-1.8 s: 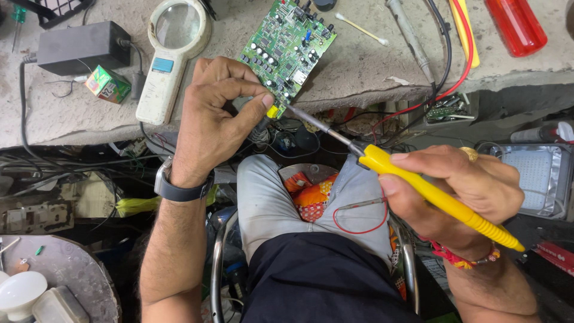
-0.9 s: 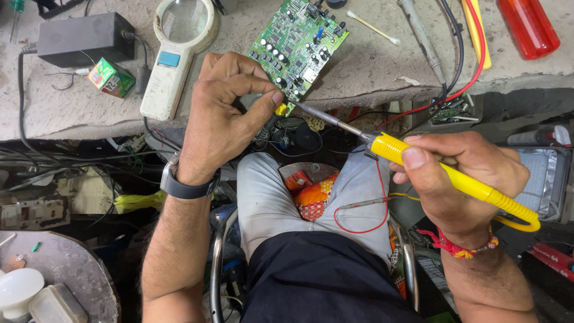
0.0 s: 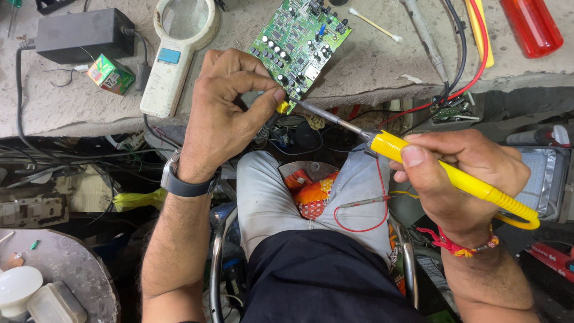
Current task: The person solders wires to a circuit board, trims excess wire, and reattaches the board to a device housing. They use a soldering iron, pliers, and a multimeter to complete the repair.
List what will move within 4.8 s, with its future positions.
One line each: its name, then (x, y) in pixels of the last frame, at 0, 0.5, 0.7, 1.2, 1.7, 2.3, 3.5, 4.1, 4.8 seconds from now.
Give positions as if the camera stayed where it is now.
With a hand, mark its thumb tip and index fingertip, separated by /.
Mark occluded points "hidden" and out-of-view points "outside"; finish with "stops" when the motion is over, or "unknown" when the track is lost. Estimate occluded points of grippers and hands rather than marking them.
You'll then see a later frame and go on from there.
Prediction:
yellow soldering iron: (408, 155) (395, 164) hidden (510, 183) (517, 203) outside (546, 134) stops
left hand: (278, 97)/(278, 89) (278, 96)/(277, 88) (276, 97)/(275, 89) (277, 97)/(274, 89) (278, 96)/(274, 87) (268, 103)/(266, 97) (273, 97)/(268, 92) (271, 98)/(259, 86) (215, 294)/(177, 290)
right hand: (415, 143)/(416, 138) (396, 149)/(412, 139) (390, 136)/(407, 133) (553, 193)/(535, 188) (566, 217)/(545, 210) outside (332, 163)/(340, 141) (304, 141)/(308, 130) (346, 134)/(340, 125)

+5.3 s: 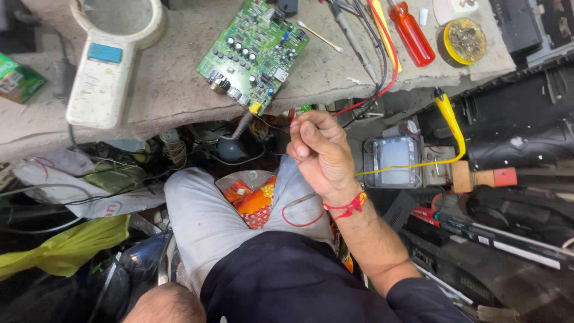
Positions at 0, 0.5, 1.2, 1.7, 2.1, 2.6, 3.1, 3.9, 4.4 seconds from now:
yellow soldering iron: (446, 109) (446, 109) (446, 109) (446, 109) (446, 109) (446, 109) (446, 109) (523, 171) (509, 113)
round yellow flux tin: (464, 41) (464, 41) (464, 41) (464, 41) (470, 42) (328, 72) (331, 67) stops
thin black wire: (276, 126) (278, 118) (295, 126) (312, 150) (326, 115) hidden hidden hidden hidden
left hand: (310, 320)/(299, 318) outside (296, 169)/(296, 135) (295, 132)/(295, 126) (309, 124)/(301, 119) (305, 74)/(301, 68) (313, 77)/(307, 77) (316, 71)/(311, 68) (304, 85)/(312, 74)
right hand: (312, 129)/(307, 121) (311, 108)/(307, 102) (302, 134)/(302, 125) (404, 91)/(431, 71) (451, 61)/(512, 28) (307, 103)/(368, 48) (457, 131)/(435, 127) (549, 183)/(517, 181) (498, 137)/(493, 134)

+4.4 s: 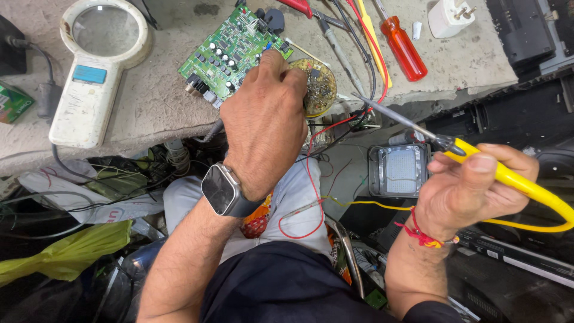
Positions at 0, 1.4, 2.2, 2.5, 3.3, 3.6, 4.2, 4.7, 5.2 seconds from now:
yellow soldering iron: (466, 153) (451, 140) (426, 159) (425, 157) (518, 180) (501, 173) (436, 123) stops
round yellow flux tin: (315, 87) (315, 87) (315, 87) (315, 87) (315, 87) (315, 87) (315, 87) (312, 88) (448, 54)
thin black wire: hidden hidden hidden hidden hidden (308, 141) (289, 153) (245, 164) (247, 146)
left hand: (287, 103)/(294, 92) (297, 92)/(292, 93) (300, 101)/(292, 96) (301, 100)/(294, 96) (294, 107)/(287, 108) (282, 144)/(274, 142) (286, 172)/(275, 165) (218, 162)/(205, 162) (224, 143)/(210, 138)
right hand: (487, 159)/(485, 154) (475, 141)/(481, 134) (431, 158)/(458, 144) (431, 157)/(458, 143) (541, 188)/(535, 180) (523, 175)/(513, 175) (373, 135)/(384, 137) (299, 106)/(363, 65) (430, 71)/(485, 45)

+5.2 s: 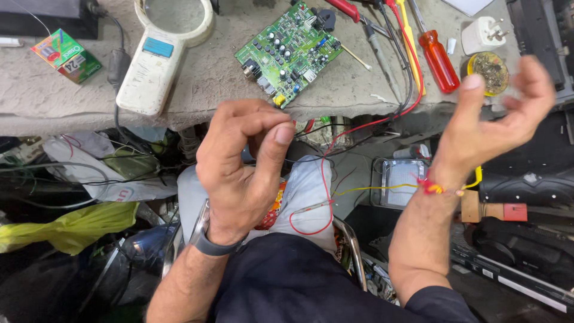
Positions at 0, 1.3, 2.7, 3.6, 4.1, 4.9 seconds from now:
thin black wire: (309, 131) (312, 107) (299, 130) (298, 110) (293, 107) (291, 107)
left hand: (288, 126)/(278, 119) (302, 109)/(301, 96) (280, 126)/(271, 123) (277, 115)/(229, 59) (280, 116)/(223, 68) (281, 114)/(224, 64)
right hand: (466, 86)/(521, 68) (323, 105)/(327, 97) (308, 113)/(314, 110) (306, 112)/(312, 111) (299, 106)/(305, 106) (298, 105)/(302, 106)

